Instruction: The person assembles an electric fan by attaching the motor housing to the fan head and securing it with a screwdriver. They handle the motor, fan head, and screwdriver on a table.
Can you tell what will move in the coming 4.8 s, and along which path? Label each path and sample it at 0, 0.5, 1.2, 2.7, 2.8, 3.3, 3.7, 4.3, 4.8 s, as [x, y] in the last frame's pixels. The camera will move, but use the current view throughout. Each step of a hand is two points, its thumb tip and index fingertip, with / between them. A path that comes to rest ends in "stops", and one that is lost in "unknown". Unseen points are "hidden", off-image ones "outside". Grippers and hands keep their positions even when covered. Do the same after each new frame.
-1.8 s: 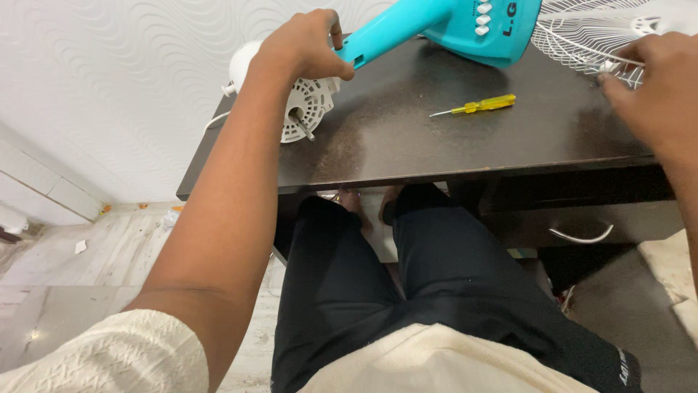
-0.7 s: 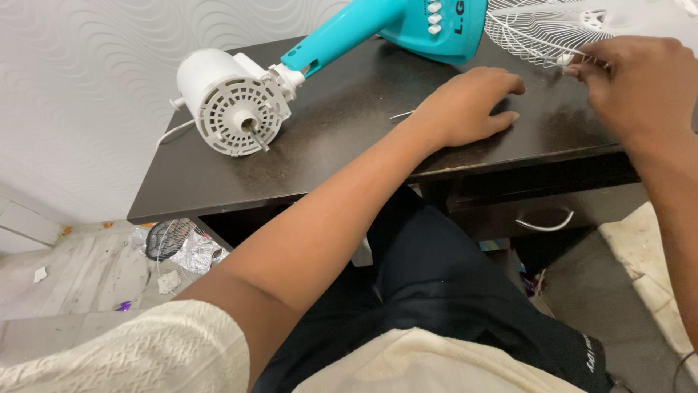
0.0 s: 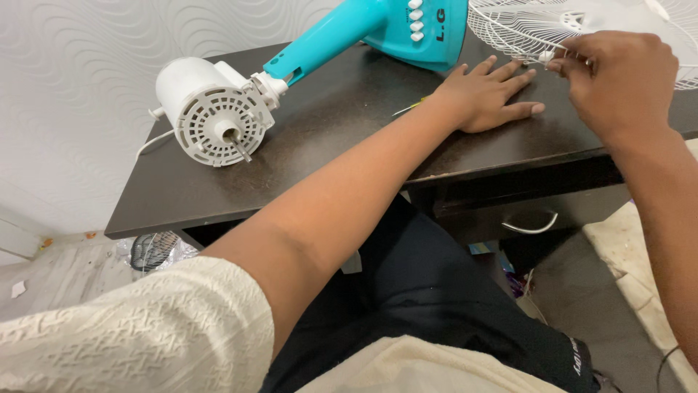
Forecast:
teal table fan body with white motor: [318, 46] [318, 46] [318, 46] [318, 46] [318, 46] [318, 46] [318, 46] [332, 52] [330, 47]
left hand: [537, 112]/[529, 69] [535, 108]/[531, 68] [481, 102]/[487, 99] [386, 47]/[352, 21] [386, 49]/[350, 19] [386, 47]/[365, 25] [384, 41]/[362, 19] [296, 105]/[276, 49] [293, 103]/[275, 70]
right hand: [556, 61]/[565, 53] [555, 60]/[562, 52] [544, 74]/[563, 61] [396, 60]/[385, 45] [395, 55]/[384, 44] [390, 58]/[392, 57] [386, 63]/[391, 62] [332, 80]/[334, 83] [308, 83]/[307, 87]

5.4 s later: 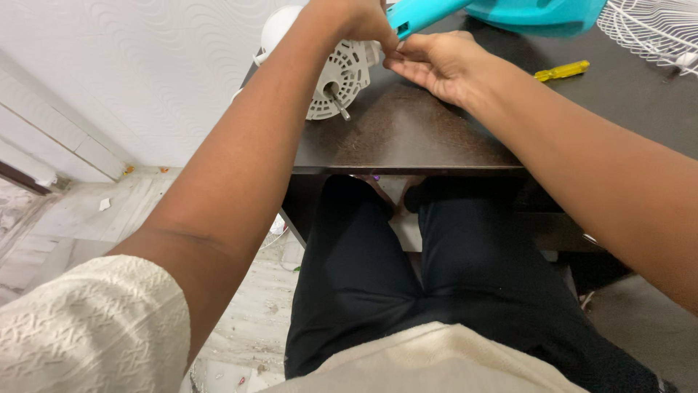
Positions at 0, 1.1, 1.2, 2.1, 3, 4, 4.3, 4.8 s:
teal table fan body with white motor: [430, 10] [406, 5] [404, 4] outside [413, 2] stops
left hand: [385, 56]/[378, 28] [384, 34]/[369, 24] [383, 33]/[368, 25] [388, 43]/[377, 1] [390, 42]/[377, 17] [392, 42]/[378, 24] [390, 40]/[378, 26] [392, 36]/[377, 27]
right hand: [402, 42]/[398, 45] [394, 32]/[382, 27] [394, 30]/[382, 25] [399, 33]/[381, 35] [403, 34]/[393, 39] [404, 33]/[390, 43] [406, 31]/[389, 39] [400, 28]/[403, 38]

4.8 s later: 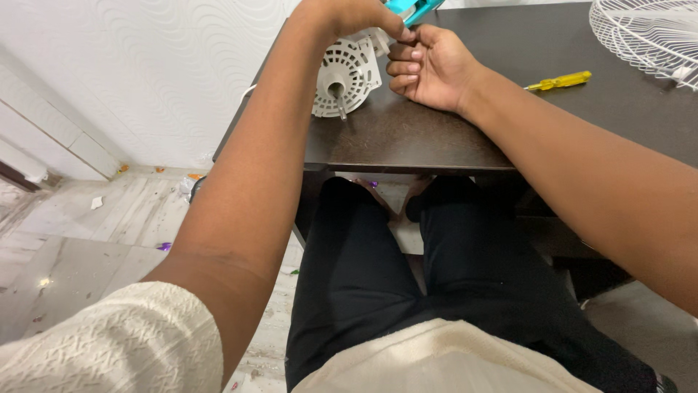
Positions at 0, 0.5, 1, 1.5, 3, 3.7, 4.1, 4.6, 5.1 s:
teal table fan body with white motor: [419, 7] [418, 7] [425, 4] outside [418, 12] [421, 8] [429, 4] [435, 6] [442, 8]
left hand: [399, 38]/[384, 29] [395, 41]/[381, 31] [400, 41]/[387, 21] [399, 38]/[393, 12] [399, 43]/[378, 24] [397, 46]/[384, 9] [397, 51]/[386, 16] [395, 56]/[382, 17] [396, 59]/[384, 15]
right hand: [407, 31]/[411, 40] [406, 33]/[397, 35] [409, 30]/[408, 39] [410, 33]/[400, 34] outside outside outside [427, 5]/outside [544, 80]/[533, 63]

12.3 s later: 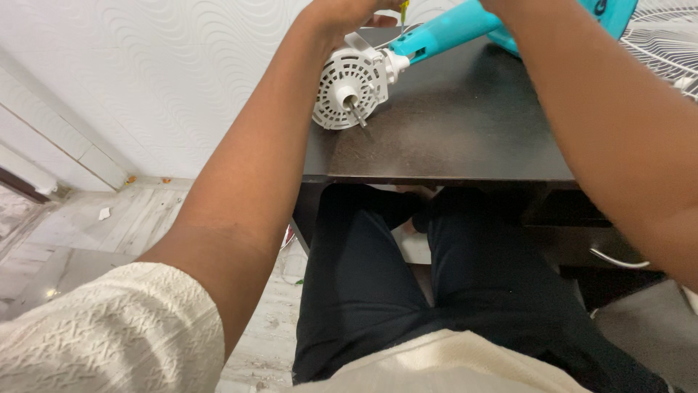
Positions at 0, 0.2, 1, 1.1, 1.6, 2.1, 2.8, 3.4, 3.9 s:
yellow screwdriver: [404, 11] [404, 8] outside outside outside outside outside stops
left hand: [407, 4]/[402, 10] outside/[406, 2] outside outside outside outside/[398, 1] outside outside outside

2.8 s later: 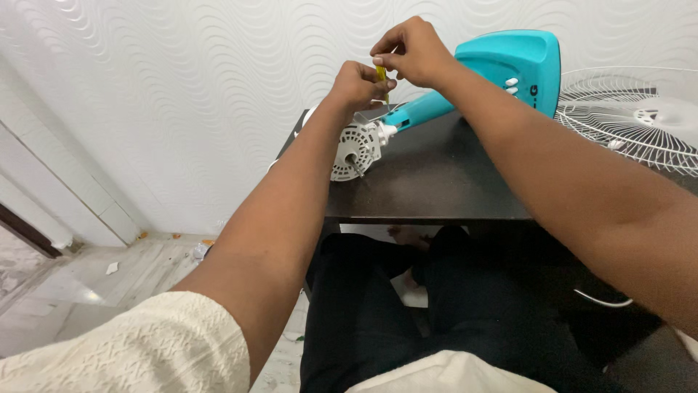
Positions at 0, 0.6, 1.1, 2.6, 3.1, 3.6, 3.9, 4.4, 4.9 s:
right hand: [378, 59]/[376, 52] [381, 63]/[381, 55] [372, 62]/[380, 55] [379, 60]/[386, 53] [380, 63]/[393, 57] [379, 61]/[378, 54] [380, 64]/[389, 57] [377, 64]/[383, 54] [379, 63]/[379, 58]

